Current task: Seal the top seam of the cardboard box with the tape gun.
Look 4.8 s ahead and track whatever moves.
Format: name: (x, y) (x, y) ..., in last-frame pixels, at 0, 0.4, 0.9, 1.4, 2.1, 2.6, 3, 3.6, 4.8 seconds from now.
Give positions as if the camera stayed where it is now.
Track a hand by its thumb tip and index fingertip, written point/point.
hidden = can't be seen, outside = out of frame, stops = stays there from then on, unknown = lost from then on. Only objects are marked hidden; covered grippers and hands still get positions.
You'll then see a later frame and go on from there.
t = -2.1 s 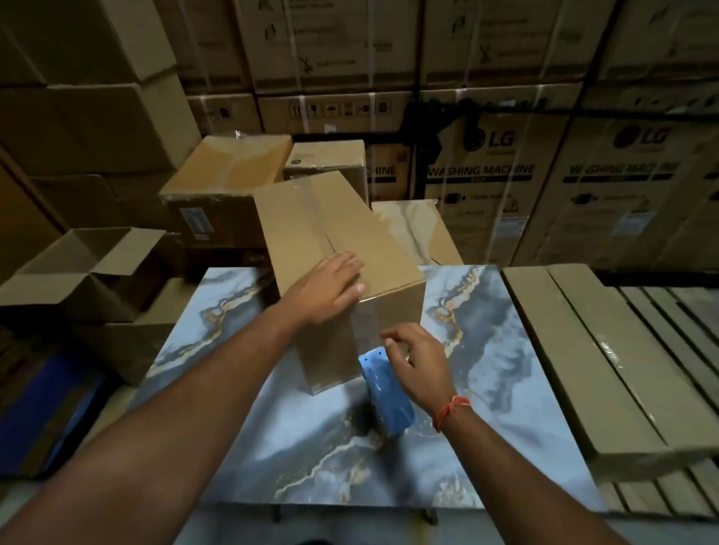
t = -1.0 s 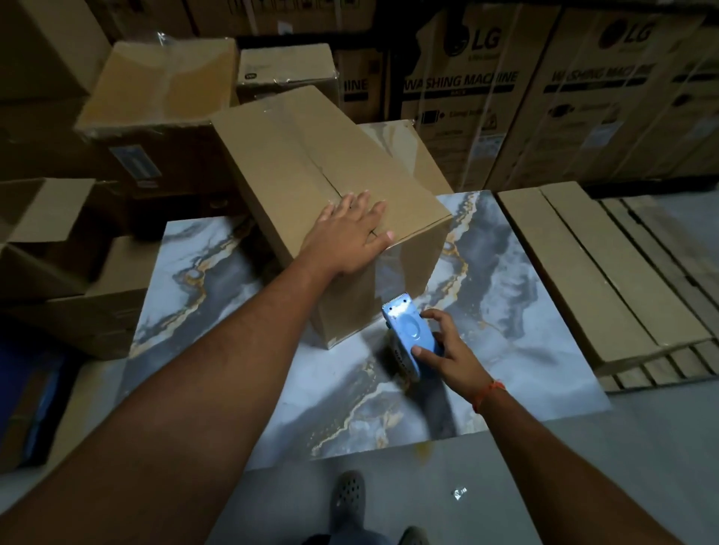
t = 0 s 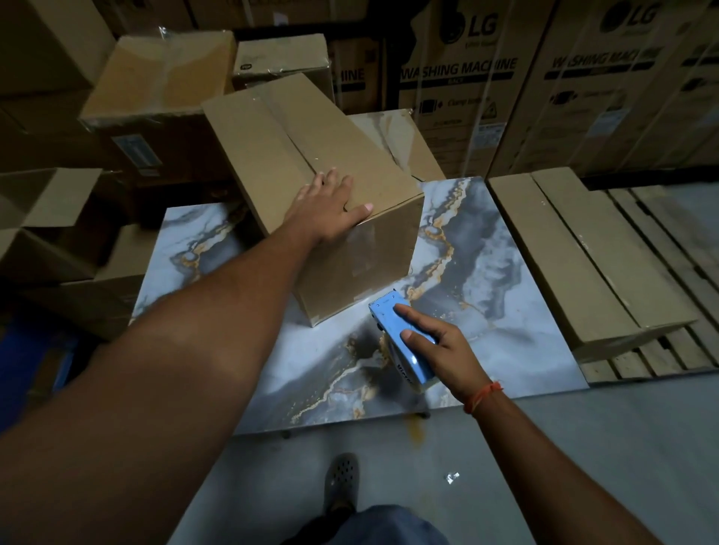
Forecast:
blue tape gun with clear tape roll: (403, 338) (396, 330) (392, 327) (388, 325) (384, 322) (377, 316) (393, 333) (390, 327) (390, 367)
left hand: (367, 205)/(348, 174) (367, 208)/(377, 184) stops
right hand: (405, 334)/(399, 309) (396, 325)/(390, 302) (395, 324)/(387, 302) (390, 320)/(381, 300) (383, 310)/(376, 292) (375, 306)/(370, 287) (397, 332)/(390, 310) (392, 320)/(385, 301) (387, 338)/(386, 331)

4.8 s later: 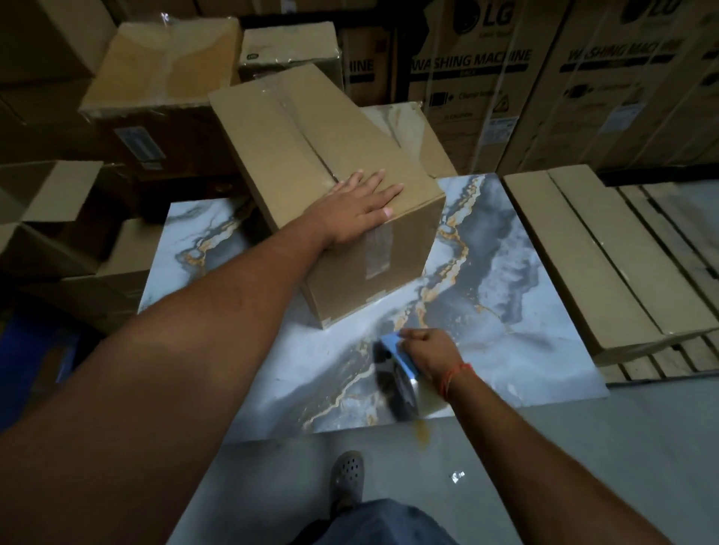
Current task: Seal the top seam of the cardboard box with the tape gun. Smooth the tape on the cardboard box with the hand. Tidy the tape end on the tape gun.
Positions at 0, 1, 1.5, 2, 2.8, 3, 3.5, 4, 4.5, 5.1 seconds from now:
blue tape gun with clear tape roll: (407, 373) (470, 331) (462, 327) (459, 336) (459, 336) (459, 336) (459, 336) (449, 321) (476, 324) (479, 296)
left hand: (388, 207)/(397, 181) (388, 207)/(398, 180) (390, 207)/(400, 179) (389, 206)/(399, 178) (387, 204)/(399, 177) (388, 204)/(399, 176) (384, 205)/(397, 178) (384, 205)/(381, 175) (413, 256)/(423, 243) (480, 308)/(444, 291)
right hand: (404, 342)/(401, 334) (453, 358)/(440, 325) (432, 335)/(449, 342) (362, 257)/(402, 237) (360, 263)/(395, 259) (356, 250)/(389, 248) (406, 293)/(411, 283) (442, 338)/(457, 314) (460, 345)/(472, 294) (465, 325)/(499, 272)

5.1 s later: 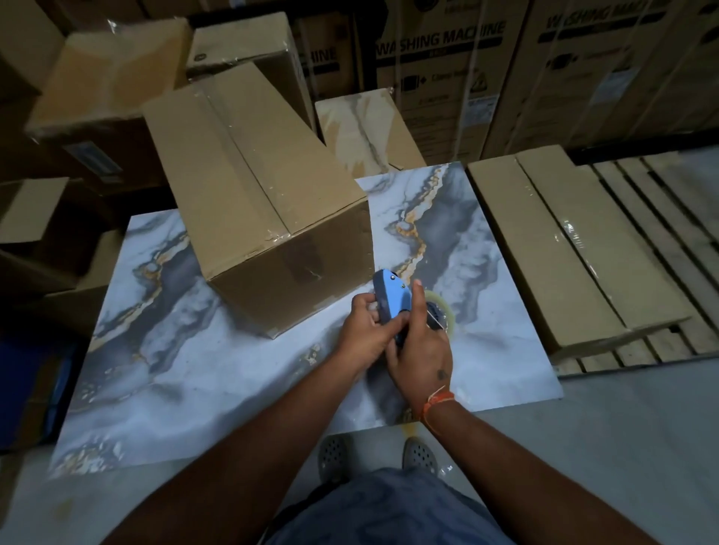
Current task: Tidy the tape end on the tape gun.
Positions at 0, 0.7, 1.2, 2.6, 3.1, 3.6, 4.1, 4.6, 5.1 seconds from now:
blue tape gun with clear tape roll: (407, 306) (384, 317) (400, 329) (381, 319) (376, 322) (374, 322) (365, 324) (360, 328) (354, 326)
left hand: (412, 317)/(381, 299) (378, 331)/(365, 278) (380, 347)/(389, 302) (366, 332)/(369, 289) (361, 338)/(364, 293) (361, 337)/(363, 292) (354, 342)/(359, 295) (352, 345)/(355, 299) (346, 346)/(350, 299)
right hand: (395, 336)/(424, 280) (420, 304)/(419, 285) (411, 304)/(397, 289) (405, 290)/(394, 275) (407, 294)/(380, 277) (401, 296)/(391, 293) (400, 298)/(404, 294) (377, 298)/(387, 292) (393, 303)/(390, 296)

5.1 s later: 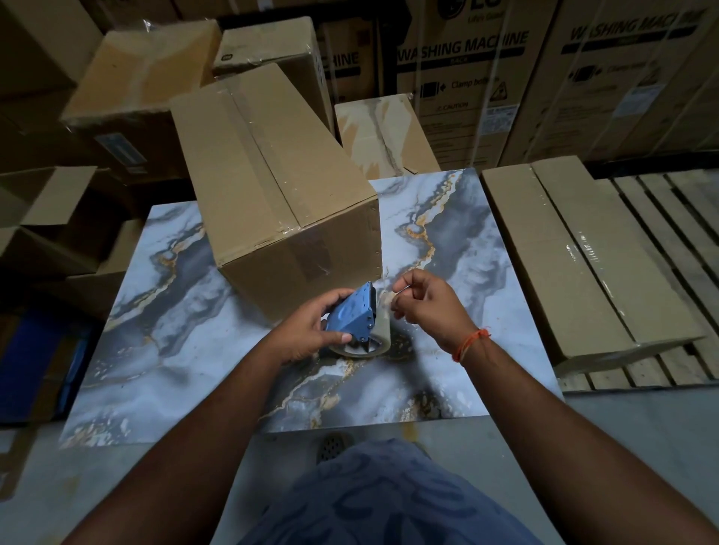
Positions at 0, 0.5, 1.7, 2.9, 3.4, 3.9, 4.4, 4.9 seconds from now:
blue tape gun with clear tape roll: (358, 321) (354, 323) (360, 329) (380, 324) (393, 332) (431, 335) (444, 334) (420, 345)
left hand: (349, 340)/(356, 295) (347, 341)/(353, 297) (379, 343)/(371, 299) (389, 342)/(389, 300) (406, 349)/(400, 304) (437, 349)/(433, 310) (448, 342)/(438, 317) (442, 323)/(430, 314)
right hand: (398, 301)/(395, 294) (398, 305)/(392, 315) (395, 316)/(394, 313) (476, 286)/(487, 285) (497, 298)/(514, 297) (519, 312)/(533, 312) stops

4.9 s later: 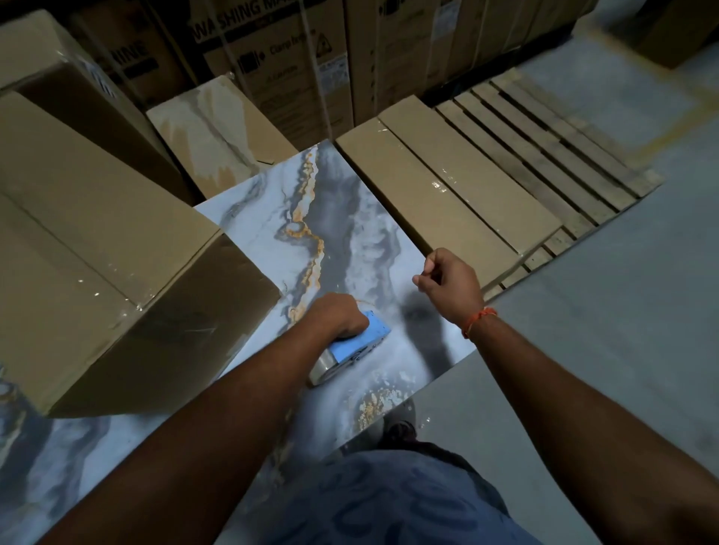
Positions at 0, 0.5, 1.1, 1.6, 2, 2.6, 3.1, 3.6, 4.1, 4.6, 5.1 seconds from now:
left hand: (358, 318)/(345, 311) (365, 316)/(350, 316) (410, 290)/(409, 282) (410, 276)/(409, 282) (404, 280)/(411, 269) (399, 290)/(404, 281) (388, 295)/(401, 287) (387, 296)/(399, 287) (392, 293)/(399, 288) (387, 297)/(391, 295) (372, 278)/(358, 300)
right hand: (420, 279)/(429, 275) (425, 278)/(432, 273) (422, 274)/(430, 269) (417, 290)/(431, 280) (418, 290)/(433, 285) (420, 293)/(429, 292) (419, 294)/(419, 290) (408, 296)/(412, 289) (405, 305)/(405, 296) (393, 306)/(399, 293) (390, 307)/(387, 310)

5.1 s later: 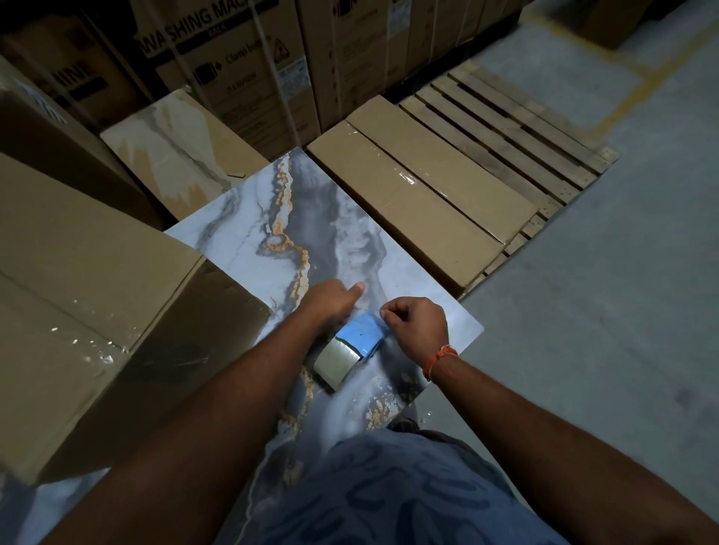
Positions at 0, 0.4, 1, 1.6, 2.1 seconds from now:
blue tape gun with clear tape roll: (349, 348) (348, 349) (348, 350) (352, 329) (346, 338)
left hand: (363, 284)/(351, 308) (369, 302)/(358, 326) (371, 319)/(345, 320) (354, 319)/(345, 318) (374, 358)/(363, 355)
right hand: (385, 311)/(382, 315) (376, 320)/(373, 322) (389, 328)/(382, 323) (369, 322)/(359, 331) (377, 355)/(379, 365)

